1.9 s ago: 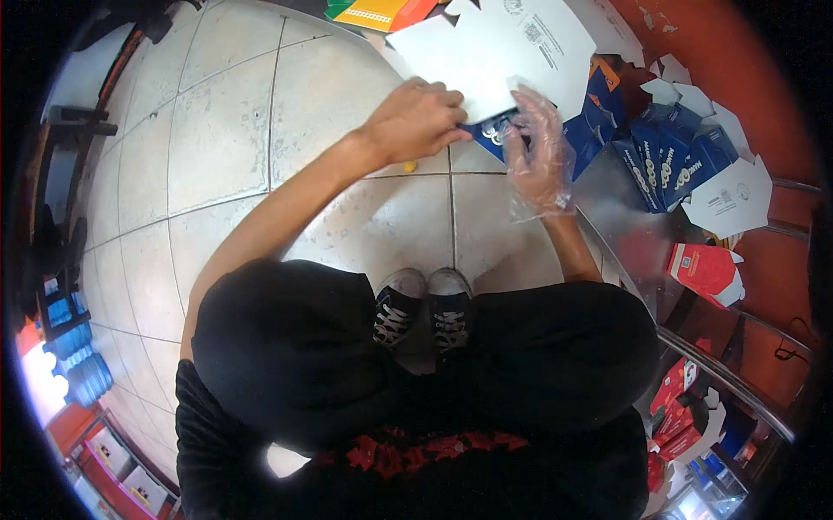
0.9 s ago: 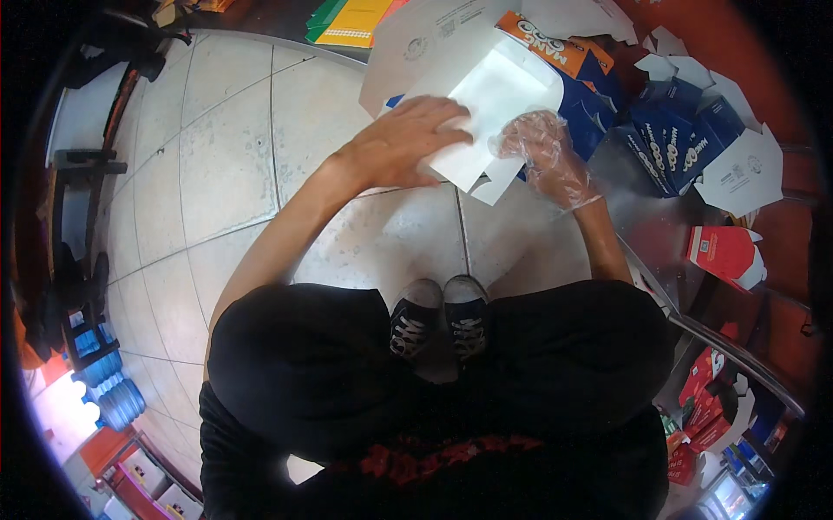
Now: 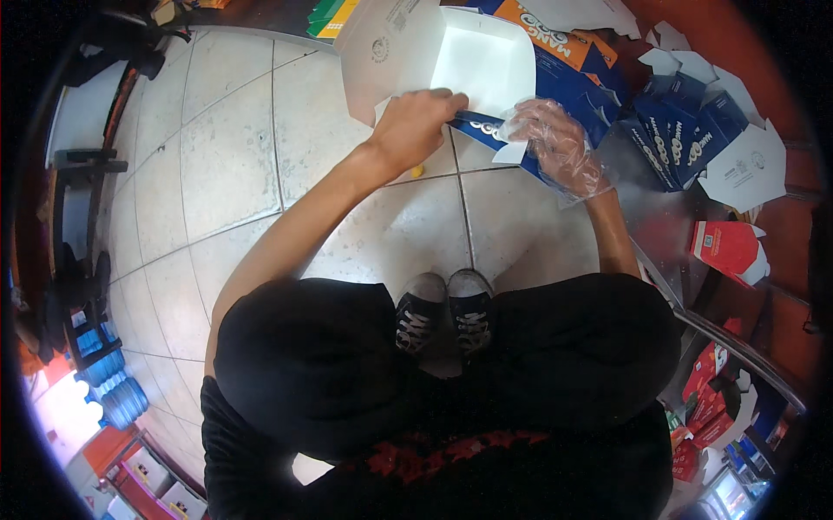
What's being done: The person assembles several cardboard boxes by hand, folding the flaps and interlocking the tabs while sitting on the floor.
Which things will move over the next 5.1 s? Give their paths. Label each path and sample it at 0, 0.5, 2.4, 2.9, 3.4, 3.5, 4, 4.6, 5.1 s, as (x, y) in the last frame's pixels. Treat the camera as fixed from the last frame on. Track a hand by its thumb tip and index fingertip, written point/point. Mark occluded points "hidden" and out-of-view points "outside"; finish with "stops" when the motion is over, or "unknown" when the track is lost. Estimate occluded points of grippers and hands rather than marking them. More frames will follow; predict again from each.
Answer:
blue and white cardboard box: (458, 70) (464, 55) (440, 50) (440, 52) (460, 41) (466, 38) (462, 42) (510, 101) (767, 199)
left hand: (435, 119)/(459, 113) (460, 100)/(476, 87) (415, 113)/(416, 95) (431, 91)/(417, 86) (431, 95)/(432, 98) (429, 90)/(432, 88) (417, 113)/(442, 80) (402, 124)/(428, 122) (444, 131)/(462, 90)
right hand: (532, 137)/(518, 134) (512, 137)/(501, 126) (494, 95)/(483, 86) (473, 98)/(474, 94) (471, 103)/(469, 97) (470, 98)/(471, 92) (460, 108)/(456, 97) (527, 168)/(516, 145) (725, 189)/(723, 188)

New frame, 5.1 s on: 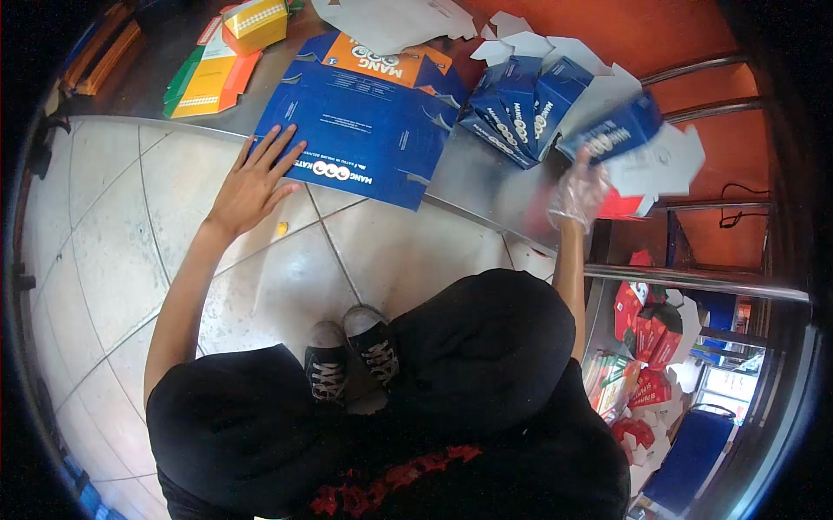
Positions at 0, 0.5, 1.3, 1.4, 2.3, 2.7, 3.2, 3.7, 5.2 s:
blue and white cardboard box: (627, 140) (599, 117) (573, 131) stops
blue and white cardboard box: (362, 120) (362, 120) (350, 129) (355, 131) (289, 86) (295, 113) (400, 85) (261, 75) (325, 123)
left hand: (296, 185)/(305, 140) (280, 188)/(297, 155) (275, 192)/(294, 168) (277, 194)/(292, 171) (142, 142)/(148, 133) (200, 182)/(209, 162) (325, 208)/(343, 124) (221, 136)/(229, 117) (261, 218)/(284, 188)
right hand: (585, 147)/(585, 146) (558, 144)/(552, 147) (582, 178)/(589, 174) (594, 191)/(588, 184) (449, 108)/(462, 74) (411, 123)/(421, 105) (374, 125)/(380, 109) (346, 156)/(358, 126) (350, 184)/(315, 175)

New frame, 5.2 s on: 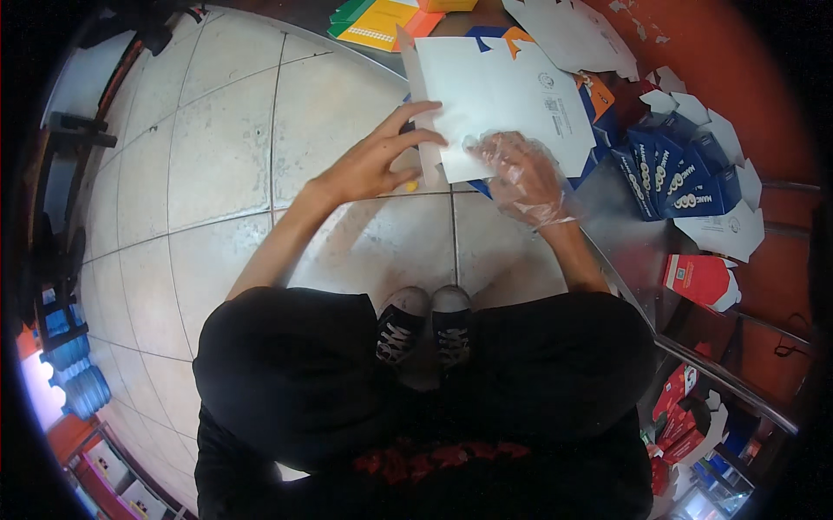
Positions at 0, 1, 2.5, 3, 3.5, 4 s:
left hand: (403, 164)/(441, 147) (398, 151)/(439, 150) (432, 131)/(430, 121) (448, 125)/(454, 112) (442, 129)/(463, 116) (434, 119)/(440, 113)
right hand: (500, 170)/(473, 147) (477, 157)/(471, 148) (481, 131)/(478, 126) (477, 139)/(480, 129) (473, 136)/(476, 129) (523, 195)/(521, 157)

